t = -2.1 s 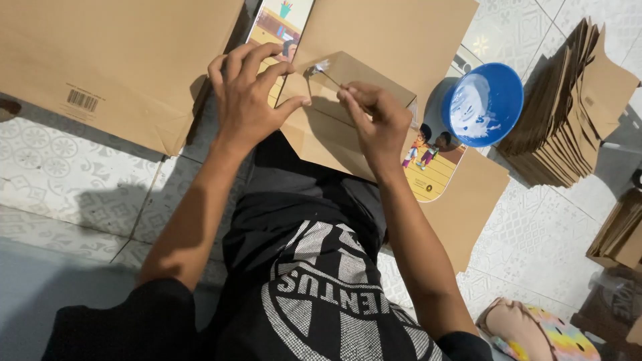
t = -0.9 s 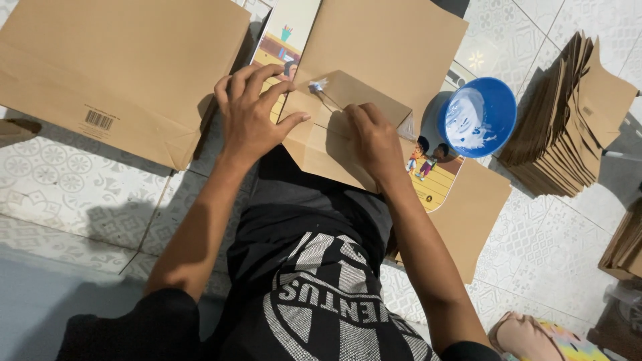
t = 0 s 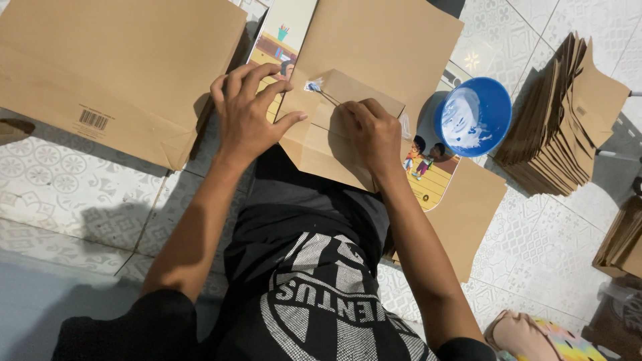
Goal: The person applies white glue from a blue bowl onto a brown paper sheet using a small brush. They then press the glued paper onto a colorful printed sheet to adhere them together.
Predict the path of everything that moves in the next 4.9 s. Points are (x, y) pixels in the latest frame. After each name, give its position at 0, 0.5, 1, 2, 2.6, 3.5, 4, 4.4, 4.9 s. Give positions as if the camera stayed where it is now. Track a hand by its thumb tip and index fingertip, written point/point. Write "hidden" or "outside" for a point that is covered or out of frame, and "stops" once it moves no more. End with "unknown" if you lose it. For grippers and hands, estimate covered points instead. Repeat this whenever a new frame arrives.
small glue brush: (333, 99) (332, 104) (330, 102) (331, 102) (338, 96) (334, 97) (331, 108) (336, 96) (344, 90)
right hand: (346, 107)/(347, 108) (343, 111)/(343, 117) (345, 116)/(341, 115) (339, 116)/(341, 114) (363, 114)/(353, 106) (359, 112)/(348, 105) (363, 120)/(345, 110) (358, 110)/(351, 101) (365, 103)/(358, 98)

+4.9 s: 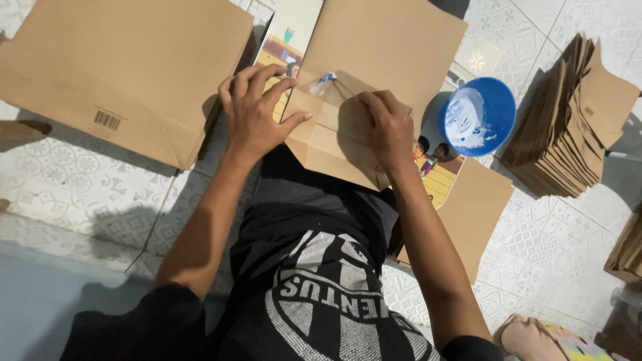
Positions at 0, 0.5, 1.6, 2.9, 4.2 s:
small glue brush: (348, 90) (350, 90) (330, 102) (345, 98) (347, 93)
right hand: (369, 103)/(361, 97) (361, 100)/(361, 99) (338, 114)/(337, 111) (355, 109)/(354, 106) (357, 102)/(356, 104)

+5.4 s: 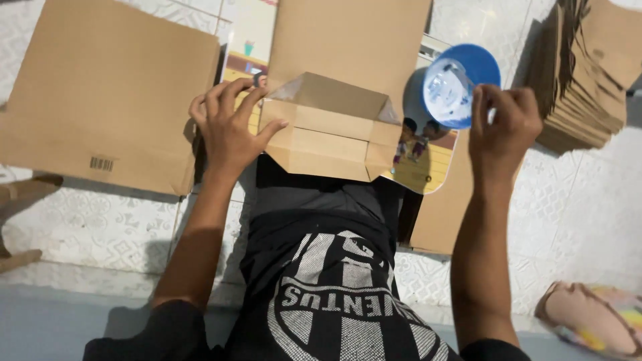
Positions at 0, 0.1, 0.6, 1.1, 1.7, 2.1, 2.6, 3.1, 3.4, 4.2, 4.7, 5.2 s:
brown paper bag: (344, 75) (345, 78) (346, 78) (346, 84) (347, 84) (345, 90) (341, 94) (341, 97) (342, 96) (338, 97) (278, 68) (279, 65)
small glue brush: (468, 85) (476, 87) (460, 120) stops
left hand: (285, 121)/(264, 92) (287, 122)/(266, 92) (279, 123)/(273, 90) (277, 123)/(270, 98) (274, 121)/(271, 118) (273, 118)/(275, 120) (273, 117)/(280, 116) (399, 137)/(400, 84) (374, 141)/(373, 82) (280, 159)/(290, 126) (314, 163)/(304, 136) (339, 124)/(345, 104)
right hand: (483, 86)/(480, 89) (494, 90)/(493, 92) (407, 138)/(425, 120) (390, 139)/(401, 119) (267, 87)/(259, 62) (253, 91)/(278, 39) (333, 106)/(361, 61) (346, 105)/(366, 65) (354, 99)/(367, 65) (417, 148)/(416, 142) (470, 144)/(512, 134) (465, 134)/(476, 128)

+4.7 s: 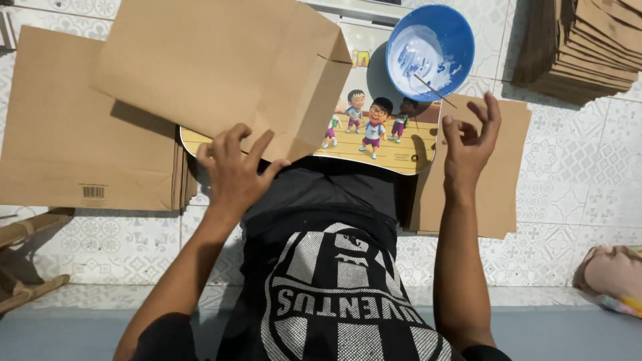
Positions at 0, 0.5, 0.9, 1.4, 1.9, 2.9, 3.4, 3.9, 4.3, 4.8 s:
brown paper bag: (229, 72) (226, 70) (232, 65) (230, 67) (229, 67) (235, 64) (237, 59) (227, 52) (229, 55) (235, 60)
small glue brush: (434, 90) (433, 92) (440, 90) (432, 94) (432, 92) (438, 91) (439, 53) (425, 74) (434, 80) (423, 79)
left hand: (286, 161)/(270, 136) (303, 118)/(304, 96) (318, 128)/(313, 99) (317, 132)/(313, 104) (318, 131)/(314, 105) (317, 130)/(320, 112) (317, 128)/(320, 110) (313, 120)/(315, 104) (318, 125)/(319, 109) (320, 128)/(321, 111)
right hand: (448, 115)/(492, 96) (440, 105)/(451, 97) (453, 95)/(457, 93) (437, 92)/(438, 93) (446, 89)/(447, 90) (461, 100)/(468, 96) (451, 62)/(449, 63) (464, 78)/(451, 80) (464, 85)/(454, 85) (444, 82)/(442, 84)

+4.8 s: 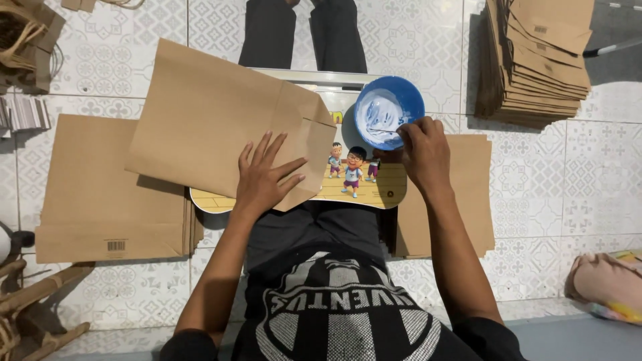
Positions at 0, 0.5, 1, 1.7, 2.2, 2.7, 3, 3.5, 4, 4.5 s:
small glue brush: (385, 131) (405, 128) (406, 128) (331, 188) (327, 195) (334, 176) (328, 192) (322, 204) (318, 207) (318, 208)
left hand: (305, 176)/(305, 162) (304, 178)/(305, 162) (300, 188)/(298, 167) (294, 194)/(295, 172) stops
right hand: (402, 132)/(401, 133) (428, 131)/(426, 134) (431, 135)/(427, 140) (347, 191)/(346, 188) (331, 202)/(332, 192) (346, 180)/(342, 177) (335, 194)/(336, 194) (327, 212)/(330, 214) (318, 218)/(328, 223) (318, 216)/(329, 222)

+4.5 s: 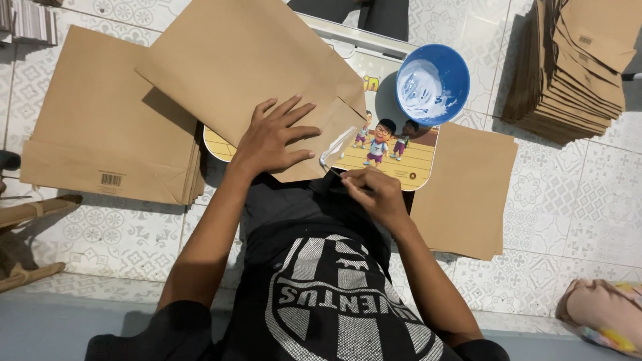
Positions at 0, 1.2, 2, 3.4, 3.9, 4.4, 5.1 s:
small glue brush: (340, 171) (353, 157) (364, 144) (347, 166) (346, 164) (353, 154) (373, 128)
right hand: (339, 181)/(350, 189) (365, 166)/(363, 157) (372, 155)/(372, 149) (357, 177)/(357, 173) (357, 173)/(358, 170) (362, 164)/(361, 159) (384, 138)/(382, 134)

